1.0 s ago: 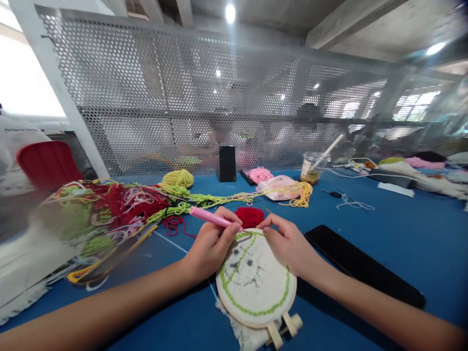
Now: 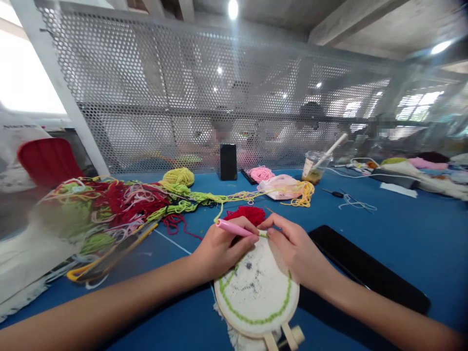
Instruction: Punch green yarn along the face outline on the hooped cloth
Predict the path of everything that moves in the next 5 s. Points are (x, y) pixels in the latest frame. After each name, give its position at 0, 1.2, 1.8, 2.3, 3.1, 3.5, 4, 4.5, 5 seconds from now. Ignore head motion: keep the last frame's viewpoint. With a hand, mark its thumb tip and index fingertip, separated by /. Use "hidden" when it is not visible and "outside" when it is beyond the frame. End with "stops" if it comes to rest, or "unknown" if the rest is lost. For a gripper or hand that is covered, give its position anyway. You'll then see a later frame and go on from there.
pink punch needle threaded with green yarn: (235, 229) (222, 211) (222, 216) (216, 207) (217, 202) (216, 201) (222, 217) (222, 225) (216, 224)
wooden embroidery hoop with white cloth: (257, 282) (258, 252) (257, 251) (261, 234) (256, 229) (257, 225) (267, 234) (272, 240) (273, 241)
left hand: (256, 237)/(259, 237) (239, 217)/(241, 223) (239, 218)/(240, 223) (235, 213)/(236, 219) (235, 210)/(239, 213) (235, 208)/(238, 212) (244, 224)/(241, 231) (242, 227)/(244, 236) (235, 223)/(237, 232)
right hand: (269, 226)/(262, 234) (277, 223)/(279, 231) (281, 229)/(272, 220) (282, 206)/(278, 209) (281, 208)/(290, 227) (278, 206)/(276, 213) (284, 211)/(278, 206) stops

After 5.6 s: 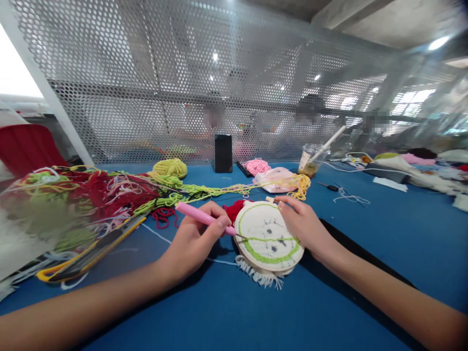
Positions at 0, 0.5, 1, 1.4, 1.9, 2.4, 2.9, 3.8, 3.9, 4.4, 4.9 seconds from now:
pink punch needle threaded with green yarn: (205, 218) (218, 245) (213, 231) (208, 230) (229, 256) (211, 235) (209, 235) (217, 239) (213, 236) (214, 240) (235, 265)
left hand: (226, 216)/(229, 228) (241, 244)/(245, 250) (237, 236)/(243, 242) (232, 233)/(238, 238) (252, 255)/(255, 258) (235, 240)/(243, 243) (236, 241)/(243, 243) (245, 247)/(251, 247) (240, 243)/(246, 244) (244, 248)/(249, 249) (257, 263)/(262, 262)
right hand: (280, 204)/(271, 202) (284, 200)/(274, 196) stops

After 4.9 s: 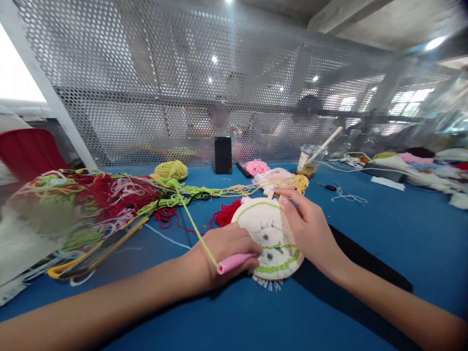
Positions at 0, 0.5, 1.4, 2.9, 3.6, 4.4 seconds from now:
pink punch needle threaded with green yarn: (235, 261) (216, 240) (238, 251) (240, 253) (223, 246) (227, 247)
left hand: (255, 259)/(260, 258) (243, 248)/(250, 244) (258, 261)/(268, 257) (262, 261)/(271, 254) (252, 254)/(260, 247) (254, 253)/(262, 248)

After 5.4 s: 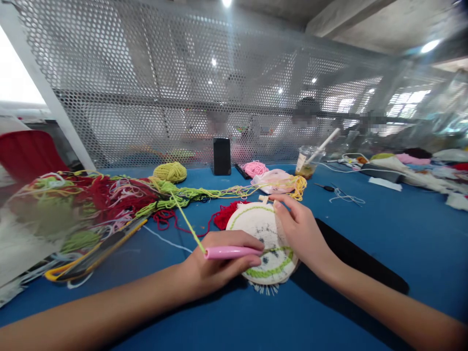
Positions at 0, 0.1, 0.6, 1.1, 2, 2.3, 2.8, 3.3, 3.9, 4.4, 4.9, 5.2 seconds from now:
pink punch needle threaded with green yarn: (233, 253) (228, 253) (230, 253) (242, 257) (221, 222) (222, 227) (227, 234) (243, 264) (226, 225) (230, 229) (245, 273) (237, 237)
left hand: (257, 262)/(266, 252) (254, 263)/(265, 253) (255, 261)/(266, 253) (267, 264)/(276, 256) (242, 225)/(241, 234) (242, 229)/(241, 237) (247, 240)/(248, 244) (267, 272)/(265, 271) (244, 226)/(244, 239) (249, 231)/(247, 241) (267, 273)/(269, 272) (261, 246)/(259, 252)
right hand: (278, 204)/(267, 200) (278, 204)/(267, 201) (277, 204)/(267, 202) (275, 202)/(266, 198) (267, 201)/(269, 212) (267, 202)/(269, 213) (268, 202)/(270, 213) (270, 197)/(269, 209) (269, 203)/(270, 213) stops

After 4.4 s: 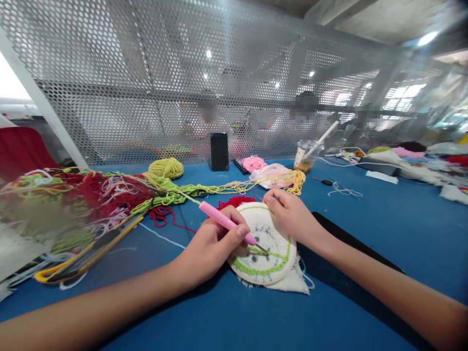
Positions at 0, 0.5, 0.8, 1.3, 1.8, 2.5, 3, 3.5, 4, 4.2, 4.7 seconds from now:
pink punch needle threaded with green yarn: (229, 224) (246, 268) (237, 232) (228, 223) (234, 232) (231, 222) (234, 226) (249, 269) (234, 225) (232, 224) (236, 228)
left hand: (249, 226)/(247, 236) (268, 269)/(270, 267) (262, 241)/(260, 247) (249, 222)/(247, 233) (260, 243)/(260, 249) (250, 223)/(252, 235) (256, 231)/(257, 241) (276, 276)/(283, 271) (255, 228)/(257, 237) (254, 227)/(255, 237) (261, 237)/(263, 245)

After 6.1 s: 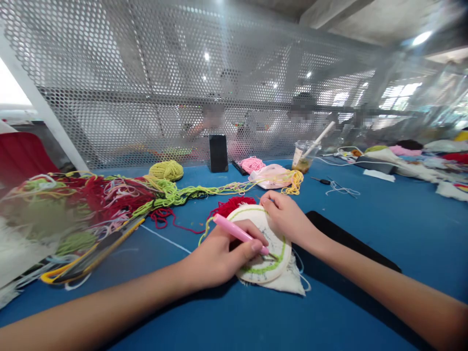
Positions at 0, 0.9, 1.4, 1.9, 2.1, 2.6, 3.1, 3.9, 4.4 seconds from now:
pink punch needle threaded with green yarn: (241, 234) (232, 213) (228, 203) (228, 199) (231, 188) (233, 186) (226, 189) (225, 189) (226, 205)
wooden embroidery hoop with white cloth: (257, 244) (240, 241) (213, 243) (211, 249) (215, 242) (232, 239) (230, 246) (248, 247) (256, 254)
right hand: (265, 199)/(263, 209) (259, 206)/(245, 197) (264, 235)/(267, 245) (241, 241)/(246, 245) (248, 226)/(247, 229) (256, 206)/(252, 215) (257, 208)/(258, 210) (254, 209)/(249, 211) (257, 209)/(254, 216)

